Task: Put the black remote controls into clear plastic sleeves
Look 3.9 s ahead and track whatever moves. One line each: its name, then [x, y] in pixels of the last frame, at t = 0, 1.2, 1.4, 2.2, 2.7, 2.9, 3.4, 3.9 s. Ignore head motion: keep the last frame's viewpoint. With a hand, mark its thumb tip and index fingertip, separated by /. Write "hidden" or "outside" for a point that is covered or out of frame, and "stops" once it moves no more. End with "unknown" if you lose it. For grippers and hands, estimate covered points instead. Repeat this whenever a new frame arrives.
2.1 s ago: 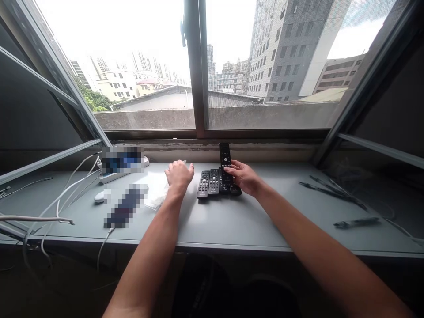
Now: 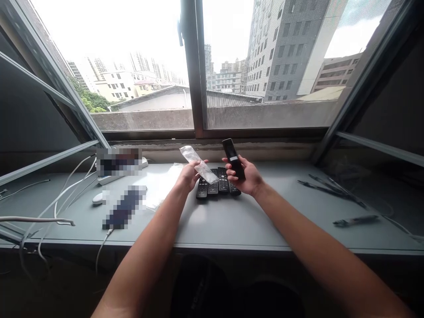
black remote control: [234, 160] [226, 164] [223, 167] [216, 175] [217, 175] [218, 177] [216, 171] [210, 159]
clear plastic sleeve: [199, 164] [188, 159] [186, 157] [190, 151] [186, 147] [191, 147] [201, 156] [196, 149]
left hand: [200, 163]/[203, 159] [190, 156]/[185, 154] [187, 155]/[183, 153] [201, 153]/[198, 150] [204, 155]/[199, 150] [209, 159]/[205, 152] [207, 157]/[207, 157] [211, 158]/[208, 157]
right hand: [236, 155]/[227, 158] [222, 162]/[223, 164] [223, 163]/[221, 168] [215, 173]/[214, 179] [215, 174]/[211, 174] [215, 175]/[211, 173] [215, 173]/[215, 167] [219, 166]/[220, 169]

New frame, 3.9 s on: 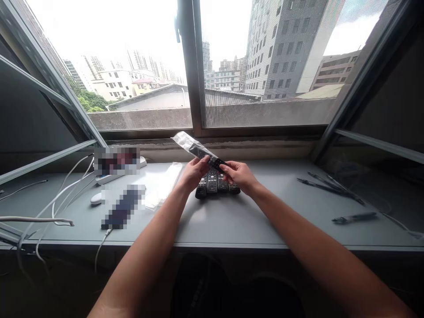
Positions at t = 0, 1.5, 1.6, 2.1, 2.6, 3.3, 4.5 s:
clear plastic sleeve: [195, 148] [209, 159] [210, 160] [205, 159] [210, 158] [212, 165] [211, 157]
left hand: [210, 157]/[207, 156] [205, 156]/[204, 157] [207, 157]/[205, 157] [201, 155]/[197, 157] [210, 160]/[208, 158] [209, 157]/[210, 162] [217, 167]/[218, 160]
right hand: [218, 165]/[219, 168] [216, 171]/[223, 170] [216, 171]/[224, 168] [219, 169]/[224, 163] [218, 169]/[221, 169] [217, 171]/[218, 177] [226, 159]/[225, 160]

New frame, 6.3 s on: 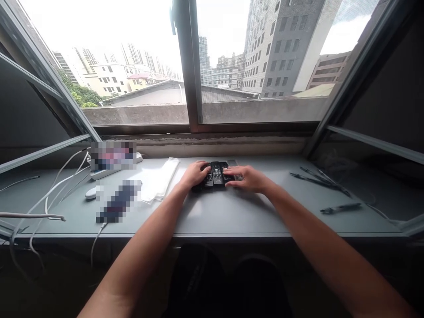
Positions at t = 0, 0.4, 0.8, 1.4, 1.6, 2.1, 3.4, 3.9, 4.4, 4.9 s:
black remote control: [227, 175] [227, 156] [229, 148] [245, 153] [242, 157] [242, 155] [223, 165] [221, 170] [229, 162] [233, 158]
clear plastic sleeve: hidden hidden hidden hidden hidden [165, 174] [203, 161] [198, 163] [186, 153] [182, 154]
left hand: [210, 167]/[210, 164] [207, 163]/[207, 161] [190, 165]/[180, 167] [188, 166]/[182, 172] [186, 167]/[181, 171] [176, 166]/[174, 158] [188, 142]/[199, 144] [193, 147]/[197, 147] [193, 151]/[194, 150] [191, 151]/[187, 151]
right hand: [227, 186]/[221, 175] [236, 148]/[234, 151] [234, 155]/[237, 147] [237, 157]/[237, 152] [243, 147]/[233, 153] [244, 145]/[232, 153] [217, 164]/[212, 170] [218, 170]/[211, 176] [225, 158]/[219, 163] [234, 152]/[225, 153]

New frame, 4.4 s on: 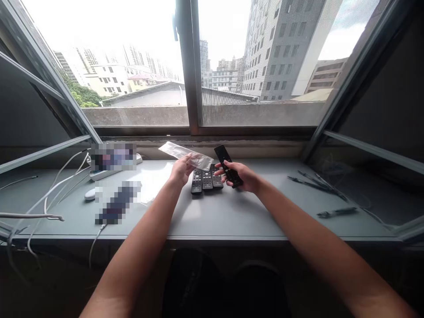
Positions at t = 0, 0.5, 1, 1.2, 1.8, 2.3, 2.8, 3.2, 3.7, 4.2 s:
black remote control: [228, 166] [233, 162] [237, 159] [236, 160] [237, 160] [233, 159] [233, 158] [224, 164] [222, 168] [220, 171]
clear plastic sleeve: [186, 155] [182, 156] [188, 156] [189, 155] [188, 156] [188, 156] [188, 154] [186, 152] [189, 153] [200, 152]
left hand: [192, 154]/[194, 153] [191, 153]/[187, 153] [188, 152]/[188, 152] [191, 155]/[188, 154] [190, 155]/[187, 153] [190, 155]/[188, 153] [190, 154]/[187, 151] [190, 154]/[187, 149] [197, 153]/[193, 151] [209, 160]/[208, 156]
right hand: [224, 161]/[218, 166] [234, 155]/[224, 156] [235, 152]/[231, 152] [239, 154]/[228, 154] [239, 155]/[231, 154] [234, 157]/[231, 156] [226, 161]/[231, 156] [224, 160]/[222, 164] [220, 164]/[216, 166] [218, 167]/[214, 167]

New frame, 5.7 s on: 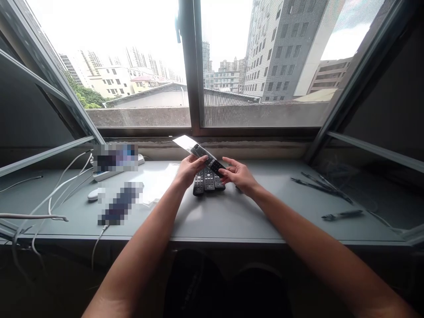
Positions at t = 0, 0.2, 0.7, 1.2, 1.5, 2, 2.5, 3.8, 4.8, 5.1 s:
black remote control: [209, 160] [208, 160] [209, 160] [208, 161] [209, 160] [209, 159] [206, 160] [210, 161] [214, 162] [217, 163]
clear plastic sleeve: [195, 151] [193, 149] [196, 152] [186, 146] [192, 145] [197, 151] [199, 155] [208, 159] [213, 160] [217, 161]
left hand: [207, 157]/[204, 155] [205, 154]/[203, 153] [207, 157]/[205, 156] [199, 151]/[196, 149] [207, 156]/[201, 148] [207, 154]/[207, 154] [201, 152]/[204, 153] [199, 153]/[199, 156] [215, 162]/[218, 164] [217, 165]/[222, 166]
right hand: [218, 170]/[221, 158] [218, 171]/[219, 158] [219, 170]/[221, 156] [219, 170]/[220, 159] [219, 169]/[219, 161] [219, 168]/[220, 159] [216, 174]/[215, 165] [232, 154]/[222, 162] [214, 182]/[215, 183] [220, 175]/[221, 174]

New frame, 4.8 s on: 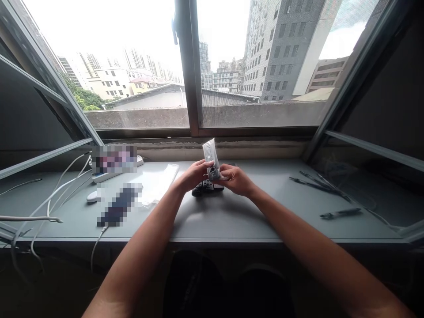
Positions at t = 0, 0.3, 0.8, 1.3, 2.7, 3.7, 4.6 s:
black remote control: [212, 163] [215, 164] [209, 159] [234, 170] [227, 178] stops
clear plastic sleeve: [211, 160] [215, 161] [209, 158] [233, 169] [227, 177] stops
clear plastic sleeve: hidden hidden hidden hidden [167, 179] [205, 160] [208, 161]
left hand: [213, 162]/[216, 164] [215, 165]/[220, 166] [216, 167]/[215, 161] [202, 158]/[203, 155] [190, 168]/[182, 168] [194, 154]/[195, 147] [203, 157]/[202, 156]
right hand: [212, 182]/[213, 184] [218, 175]/[220, 174] [215, 173]/[216, 163] [230, 165]/[231, 157] [227, 171]/[229, 175] [221, 167]/[222, 167] [228, 162]/[221, 158]

